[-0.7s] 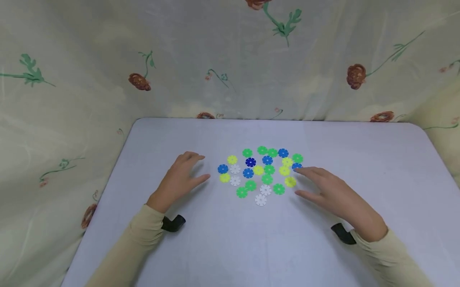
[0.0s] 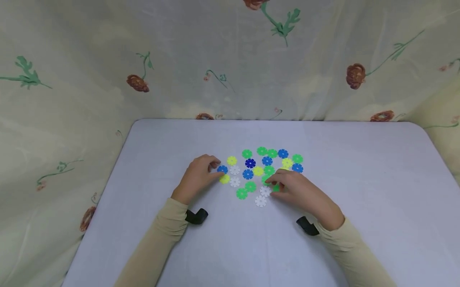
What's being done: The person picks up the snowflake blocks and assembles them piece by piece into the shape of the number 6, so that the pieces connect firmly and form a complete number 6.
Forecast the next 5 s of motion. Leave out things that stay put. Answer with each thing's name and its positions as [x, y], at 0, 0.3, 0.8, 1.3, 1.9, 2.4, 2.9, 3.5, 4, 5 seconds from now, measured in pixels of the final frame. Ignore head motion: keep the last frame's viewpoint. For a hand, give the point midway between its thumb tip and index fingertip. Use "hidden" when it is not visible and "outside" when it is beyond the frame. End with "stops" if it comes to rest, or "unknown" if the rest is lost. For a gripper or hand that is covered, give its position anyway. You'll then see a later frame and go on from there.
blue snowflake block: [222, 170] [223, 170] [222, 170] [222, 170] [229, 169] [240, 174] [244, 178] [245, 181] [245, 182] [238, 171]
white snowflake block: [265, 191] [265, 191] [265, 191] [266, 190] [265, 189] [261, 176] [257, 178] [254, 180] [254, 182] [246, 171]
left hand: [227, 168] [229, 169] [228, 169] [228, 167] [232, 166] [241, 172] [244, 174] [246, 175] [247, 176] [241, 168]
right hand: [271, 187] [267, 189] [267, 189] [267, 189] [268, 186] [266, 176] [264, 178] [262, 181] [261, 183] [263, 185]

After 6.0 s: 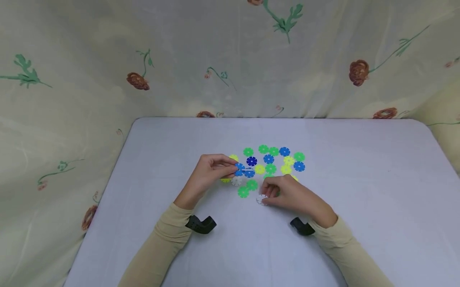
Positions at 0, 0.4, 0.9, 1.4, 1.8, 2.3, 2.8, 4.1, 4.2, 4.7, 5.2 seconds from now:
blue snowflake block: [239, 169] [240, 170] [242, 172] [244, 176] [245, 177] [245, 178] [245, 179] [245, 167] [246, 166] [245, 163] [240, 157]
white snowflake block: [247, 169] [248, 170] [250, 173] [252, 176] [253, 177] [253, 178] [254, 179] [251, 174] [252, 171] [251, 170] [245, 165]
white snowflake block: [262, 199] [264, 175] [265, 175] [262, 178] [262, 179] [263, 180] [262, 181] [257, 181] [257, 179] [256, 177] [251, 173]
left hand: [242, 166] [242, 166] [245, 168] [246, 170] [247, 171] [248, 172] [248, 172] [244, 161] [245, 162] [256, 176] [251, 171]
right hand: [265, 195] [270, 173] [270, 172] [269, 174] [269, 175] [269, 177] [269, 178] [264, 179] [265, 177] [263, 175] [259, 180]

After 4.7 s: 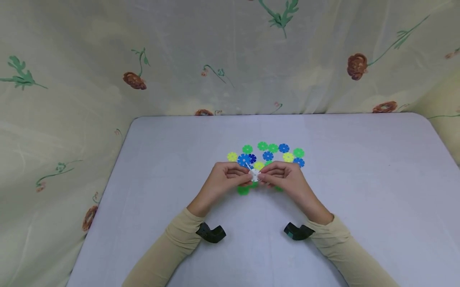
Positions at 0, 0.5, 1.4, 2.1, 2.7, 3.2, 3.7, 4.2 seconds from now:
blue snowflake block: [244, 160] [239, 154] [235, 153] [235, 152] [236, 153] [238, 155] stops
white snowflake block: [249, 167] [244, 162] [240, 161] [240, 160] [241, 161] [243, 162] stops
white snowflake block: [254, 175] [249, 170] [246, 168] [246, 168] [246, 168] [248, 170] stops
green snowflake block: [253, 184] [253, 184] [251, 183] [259, 182] [258, 170] [258, 173] stops
left hand: [255, 174] [250, 169] [246, 166] [245, 166] [247, 167] [248, 169] stops
right hand: [262, 173] [258, 178] [255, 180] [260, 180] [262, 171] [262, 173] [262, 175] [261, 177]

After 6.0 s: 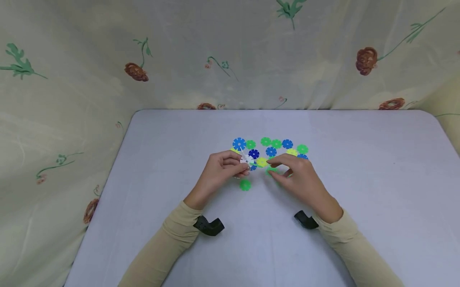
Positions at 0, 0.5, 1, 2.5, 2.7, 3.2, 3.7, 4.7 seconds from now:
blue snowflake block: [239, 144] [241, 144] [240, 145] [241, 148] [241, 149] [240, 152] [243, 147] [249, 141]
green snowflake block: [283, 180] [283, 180] [285, 181] [266, 172] [266, 174] [264, 175] [261, 175] [260, 175]
left hand: [250, 163] [250, 164] [250, 165] [252, 168] [253, 169] [253, 170] [252, 167] [262, 176]
right hand: [271, 168] [284, 179] [284, 180] [271, 172] [270, 173] [268, 174] stops

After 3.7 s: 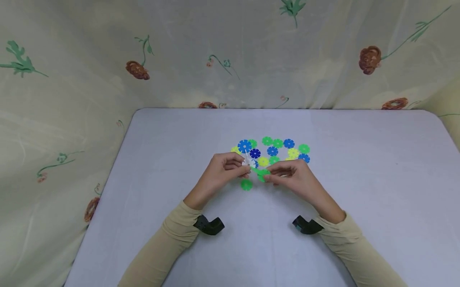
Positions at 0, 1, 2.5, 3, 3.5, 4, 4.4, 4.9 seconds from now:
blue snowflake block: [244, 146] [250, 141] [244, 136] [244, 137] [243, 136] [239, 133] [242, 134] [244, 134]
white snowflake block: [247, 154] [250, 150] [244, 146] [245, 146] [244, 146] [240, 143] [242, 144] [244, 143]
white snowflake block: [248, 162] [249, 160] [244, 156] stops
green snowflake block: [255, 170] [256, 168] [251, 163] stops
green snowflake block: [262, 175] [261, 174] [257, 170] stops
blue snowflake block: [304, 158] [304, 158] [304, 158] [303, 160] [302, 163] [277, 164] [270, 169] [268, 169]
left hand: [253, 167] [263, 175] [259, 171] stops
right hand: [267, 173] [268, 171] [303, 160] [303, 160] [301, 162] [281, 166] [273, 170] [273, 170]

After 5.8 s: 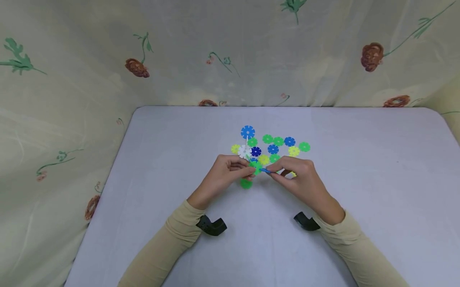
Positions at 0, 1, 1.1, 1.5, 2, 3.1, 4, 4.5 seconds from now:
blue snowflake block: [247, 132] [244, 132] [244, 132] [243, 133] [244, 132] [256, 123] [253, 123] [251, 122]
white snowflake block: [247, 141] [243, 142] [243, 142] [243, 142] [244, 142] [252, 131] [250, 131] [248, 131]
white snowflake block: [244, 151] [242, 152] [242, 152] [241, 152] [242, 151] [247, 141] [246, 141] [244, 140]
green snowflake block: [250, 160] [248, 161] [248, 161] [247, 161] [247, 161] [249, 150] stops
green snowflake block: [257, 168] [254, 168] [253, 168] [253, 169] [253, 169] [252, 160] stops
right hand: [271, 171] [268, 172] [268, 172] [267, 173] [265, 172] [269, 169] [297, 172] [293, 170]

